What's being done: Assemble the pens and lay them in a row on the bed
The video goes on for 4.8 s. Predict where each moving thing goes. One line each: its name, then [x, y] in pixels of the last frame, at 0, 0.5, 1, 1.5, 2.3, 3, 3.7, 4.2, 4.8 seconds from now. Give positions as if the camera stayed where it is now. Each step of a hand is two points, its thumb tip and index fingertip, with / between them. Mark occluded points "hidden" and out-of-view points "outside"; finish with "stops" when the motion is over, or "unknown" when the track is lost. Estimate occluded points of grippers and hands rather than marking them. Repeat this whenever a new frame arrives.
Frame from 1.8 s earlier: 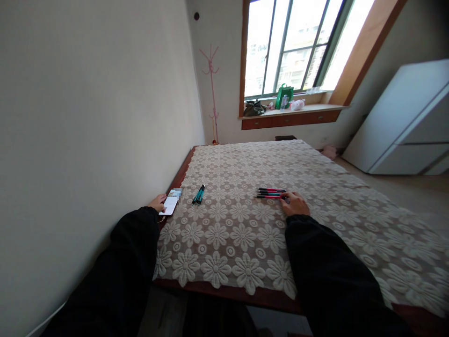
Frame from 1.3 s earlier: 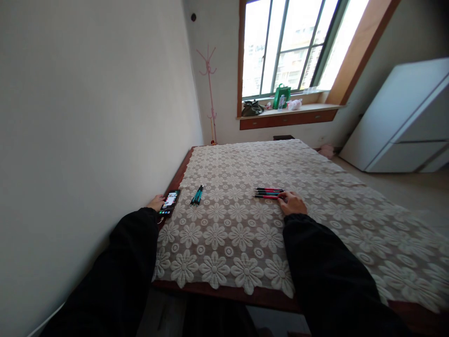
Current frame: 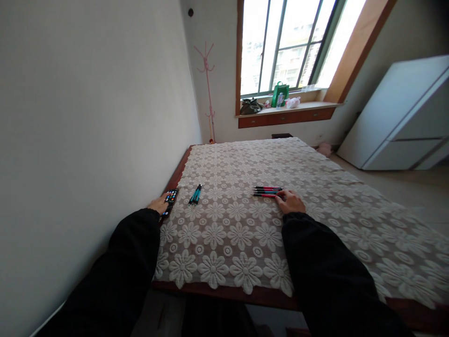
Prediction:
teal pen (barrel): [197, 195] [197, 195] [200, 194] [205, 196] [249, 197] [235, 211] [235, 213] [236, 214] [235, 216]
left hand: [169, 205]/[171, 196] [176, 205]/[172, 191] [203, 200]/[199, 199] [203, 201]/[200, 201] [236, 213]/[236, 211] [232, 213]/[233, 210] [229, 213]/[230, 216] [232, 214]/[233, 215] [231, 215]/[229, 221]
right hand: [277, 197]/[278, 195] [274, 197]/[275, 188] [269, 195]/[263, 189] [274, 193]/[273, 192] [240, 198]/[238, 202] [237, 211]/[237, 213] [236, 215]/[240, 218] stops

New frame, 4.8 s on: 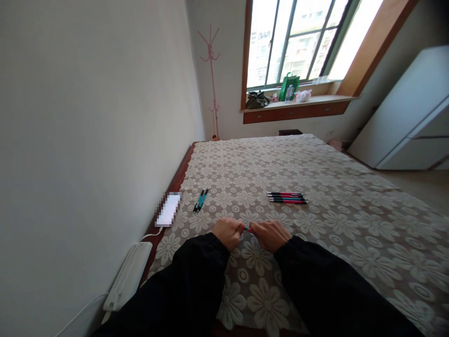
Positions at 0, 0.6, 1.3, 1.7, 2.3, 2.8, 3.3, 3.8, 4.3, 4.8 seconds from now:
teal pen (barrel): [248, 228] [246, 225] [247, 220] [250, 222] [250, 223] [253, 222] [262, 217] [264, 210] stops
left hand: [243, 227]/[241, 234] [243, 225]/[241, 234] [244, 225]/[243, 227] [247, 228]/[246, 227] [244, 223]/[243, 229] [241, 224]/[246, 222] [238, 221]/[244, 220] [248, 229]/[247, 218] [202, 196]/[190, 185] [206, 197]/[198, 188]
right hand: [250, 228]/[254, 233] [250, 226]/[249, 228] [250, 225]/[248, 226] [250, 227]/[249, 227] [251, 225]/[248, 225] [253, 224]/[250, 223] [265, 219]/[257, 215] [251, 225]/[246, 225] stops

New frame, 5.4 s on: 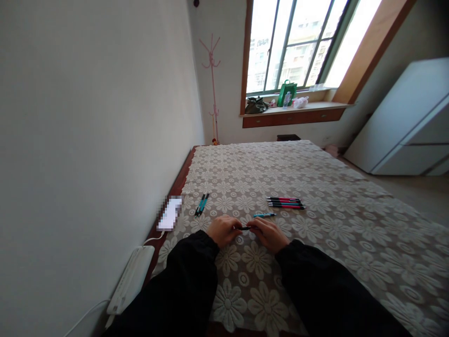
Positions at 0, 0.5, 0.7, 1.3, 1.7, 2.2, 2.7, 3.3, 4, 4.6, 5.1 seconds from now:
black pen grip section: [244, 228] [240, 224] [237, 223] [235, 222] [234, 221] [233, 221] [232, 220] [229, 219] hidden hidden hidden
thin white ink refill: hidden [247, 225] [245, 225] [246, 230] [248, 230] [255, 230] [255, 230] [255, 230] [251, 230] stops
left hand: [242, 234]/[242, 231] [235, 228]/[241, 225] [233, 226]/[239, 223] [242, 234]/[243, 231] [237, 234]/[238, 234] [230, 226]/[237, 221] [228, 222]/[235, 221] [230, 224]/[235, 219] [238, 237]/[237, 235] [237, 235]/[237, 235] [231, 230]/[238, 226]
right hand: [252, 230]/[247, 229] [254, 227]/[246, 227] [256, 227]/[247, 225] [253, 231]/[246, 231] [261, 228]/[257, 229] [266, 219]/[262, 217] [267, 221]/[258, 221] [266, 221]/[259, 218] [261, 225]/[261, 226] [261, 231]/[262, 231] [261, 227]/[257, 227]

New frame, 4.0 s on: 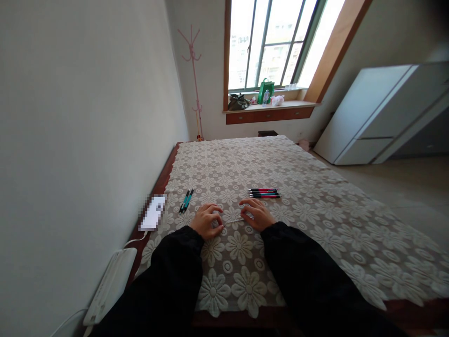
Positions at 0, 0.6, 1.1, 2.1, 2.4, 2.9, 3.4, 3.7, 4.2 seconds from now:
right hand: [242, 215]/[243, 216] [243, 221]/[243, 220] [242, 217]/[239, 218] [240, 221]/[239, 222] [240, 221]/[240, 222] [234, 225]/[234, 225] [242, 216]/[238, 215] [242, 214]/[241, 217] [229, 222]/[229, 223]

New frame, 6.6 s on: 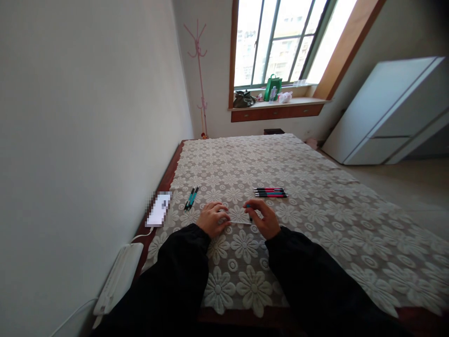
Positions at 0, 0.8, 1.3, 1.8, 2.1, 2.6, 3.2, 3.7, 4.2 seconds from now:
teal pen (barrel): [250, 214] [253, 211] [248, 214] [249, 212] [248, 213] [241, 219] stops
thin white ink refill: [239, 223] [235, 210] [232, 211] [232, 210] [232, 211] [233, 216] stops
left hand: [230, 224]/[229, 221] [223, 216]/[225, 216] [220, 214]/[223, 214] [218, 213]/[220, 213] [219, 215]/[223, 215] [229, 220]/[229, 220] stops
right hand: [249, 209]/[247, 204] [252, 212]/[247, 210] [245, 217]/[239, 214] [247, 215]/[242, 213] [246, 216]/[241, 215] [240, 221]/[235, 221] stops

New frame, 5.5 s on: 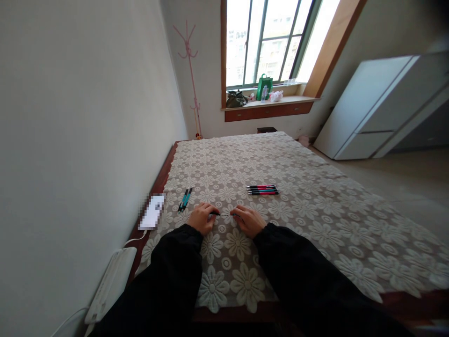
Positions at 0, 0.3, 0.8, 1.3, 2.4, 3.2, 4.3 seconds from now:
left hand: [214, 218]/[219, 215] [214, 217]/[219, 214] [217, 218]/[222, 215] [222, 220]/[223, 217] [225, 221]/[226, 220] [226, 222]/[228, 219] [224, 219]/[225, 218]

